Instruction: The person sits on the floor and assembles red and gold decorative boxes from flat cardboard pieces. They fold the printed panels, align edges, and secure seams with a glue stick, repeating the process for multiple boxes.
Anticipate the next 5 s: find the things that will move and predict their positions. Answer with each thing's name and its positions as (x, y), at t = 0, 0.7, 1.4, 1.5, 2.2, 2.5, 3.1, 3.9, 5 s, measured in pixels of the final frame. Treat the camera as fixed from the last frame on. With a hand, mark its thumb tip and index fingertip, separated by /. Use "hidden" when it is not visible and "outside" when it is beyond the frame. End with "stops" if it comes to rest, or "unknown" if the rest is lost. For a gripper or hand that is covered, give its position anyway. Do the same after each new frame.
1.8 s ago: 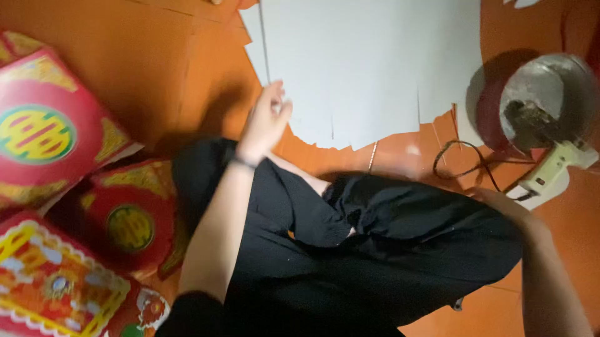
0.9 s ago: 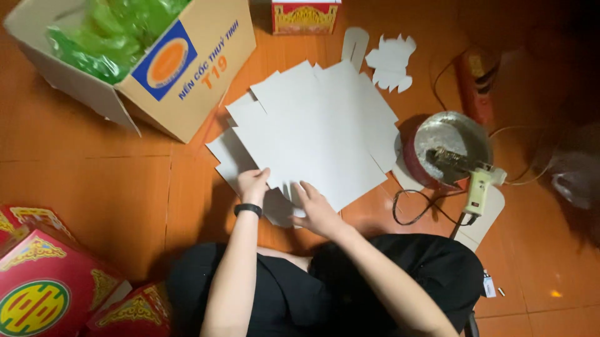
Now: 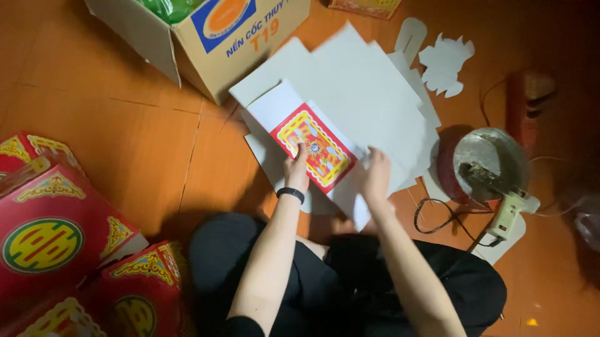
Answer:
red and gold printed cardboard box blank: (333, 126) (338, 129) (341, 130) (343, 129) (354, 140) (357, 145) (348, 140) stops
left hand: (308, 140)/(306, 145) (297, 154)/(294, 163) (256, 121)/(265, 157) (256, 118)/(262, 151) (295, 163)/(293, 159) (309, 184)/(303, 169) (297, 169)/(290, 161) (314, 180)/(312, 177) (334, 204)/(327, 194)
right hand: (360, 163)/(370, 148) (324, 217)/(328, 186) (328, 156)/(340, 135) (330, 163)/(335, 155) (297, 226)/(303, 194) (303, 229)/(304, 197) (386, 208)/(396, 203) (368, 201)/(377, 183) (357, 203)/(356, 203)

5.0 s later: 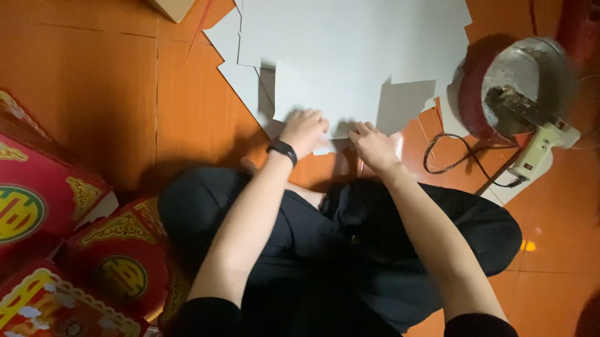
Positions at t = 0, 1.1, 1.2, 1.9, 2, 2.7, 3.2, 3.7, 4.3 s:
red and gold printed cardboard box blank: (352, 61) (348, 56) (343, 66) (349, 75) (353, 76) (390, 73) (353, 70) (357, 74) (357, 66)
left hand: (330, 144)/(322, 133) (237, 77)/(241, 78) (259, 76)/(259, 74) (312, 50)/(313, 53) (319, 51)/(321, 51) (328, 45)/(328, 49) (340, 46)/(330, 53) (324, 51)/(311, 59) (304, 83)/(292, 47)
right hand: (356, 142)/(355, 143) (339, 135)/(340, 129) (341, 170)/(347, 164) (322, 74)/(316, 64) (346, 53)/(328, 56) (308, 84)/(296, 56) (342, 74)/(347, 62) (349, 78)/(357, 62) (305, 120)/(296, 94)

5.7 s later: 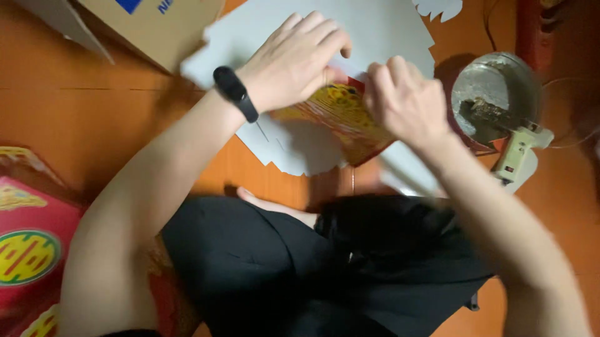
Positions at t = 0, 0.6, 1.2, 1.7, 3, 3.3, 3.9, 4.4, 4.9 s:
red and gold printed cardboard box blank: (333, 98) (355, 105) (345, 90) (352, 90) (338, 88) (341, 89) (309, 94) stops
left hand: (342, 79)/(340, 56) (286, 98)/(317, 72) (293, 146)/(296, 142) (288, 121)/(285, 110) (266, 114)/(261, 117) (274, 92)/(277, 97) (296, 112)/(308, 124) (263, 110)/(270, 118) (220, 103)/(222, 112)
right hand: (370, 80)/(377, 71) (424, 105)/(392, 84) (382, 167)/(366, 147) (357, 190)/(340, 165) (264, 159)/(279, 121) (298, 140)/(294, 127) (313, 150)/(306, 126) (304, 164)/(307, 136) (304, 115)/(326, 84)

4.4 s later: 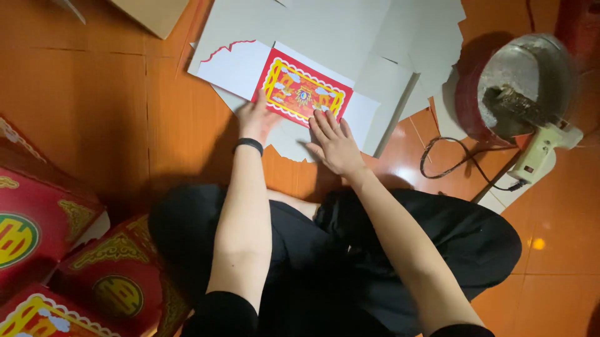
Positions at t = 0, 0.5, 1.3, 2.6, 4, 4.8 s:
red and gold printed cardboard box blank: (314, 66) (316, 65) (333, 66) (338, 62) (354, 91) (329, 89)
left hand: (263, 85)/(271, 93) (214, 73)/(216, 83) (269, 103)/(271, 93) (297, 119)/(279, 92) (327, 69)/(327, 59) (308, 75)/(308, 82)
right hand: (305, 149)/(310, 118) (310, 94)/(338, 60) (301, 166)/(295, 137) (330, 129)/(355, 107) (349, 109)/(351, 107) (341, 98)/(348, 73)

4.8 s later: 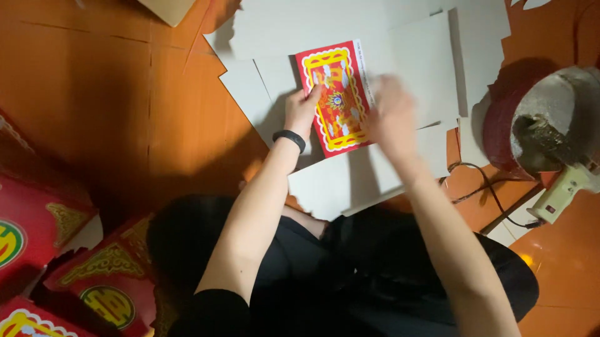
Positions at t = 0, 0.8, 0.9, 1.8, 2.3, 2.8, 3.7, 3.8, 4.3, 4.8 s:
red and gold printed cardboard box blank: (352, 103) (349, 103) (350, 99) (368, 112) (383, 134) (408, 134) (431, 124) (428, 118) (433, 113) (421, 112)
left hand: (330, 85)/(328, 92) (325, 97)/(311, 51) (329, 89)/(320, 50) (322, 156)/(322, 151) (294, 118)/(284, 92) (338, 127)/(355, 103) (363, 143)/(384, 118) (360, 140)/(381, 116) (355, 133)/(375, 98) (364, 139)/(365, 101)
right hand: (364, 114)/(374, 88) (362, 124)/(384, 106) (363, 115)/(386, 108) (408, 180)/(396, 159) (419, 219)/(425, 200) (418, 199)/(406, 163) (380, 161)/(379, 141) (379, 157)/(377, 136) (383, 152)/(377, 133) (369, 153)/(370, 133)

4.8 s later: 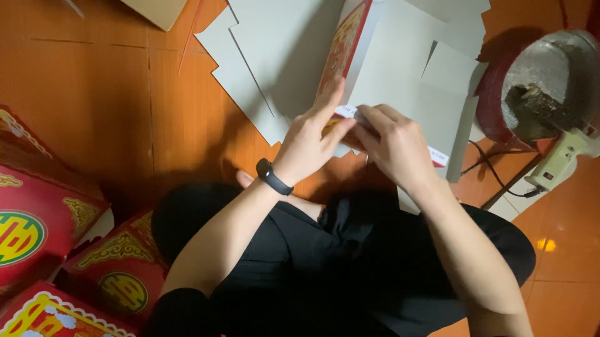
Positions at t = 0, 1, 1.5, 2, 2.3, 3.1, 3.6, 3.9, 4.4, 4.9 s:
red and gold printed cardboard box blank: (398, 84) (399, 80) (404, 87) (406, 83) (413, 84) (407, 78) (401, 85) (394, 81) (392, 86) (398, 89)
small cream stapler: hidden hidden hidden hidden hidden (474, 192) (383, 107) (359, 113) (363, 119) (382, 97)
left hand: (346, 115)/(343, 77) (331, 127)/(336, 119) (330, 132)/(338, 125) stops
right hand: (353, 130)/(353, 110) (351, 134)/(349, 124) (349, 139)/(348, 128) (513, 227)/(503, 225) (484, 269)/(519, 259) (491, 200)/(509, 197) (377, 122)/(377, 98) (349, 111)/(345, 106) (353, 121)/(351, 121) (372, 113)/(372, 87)

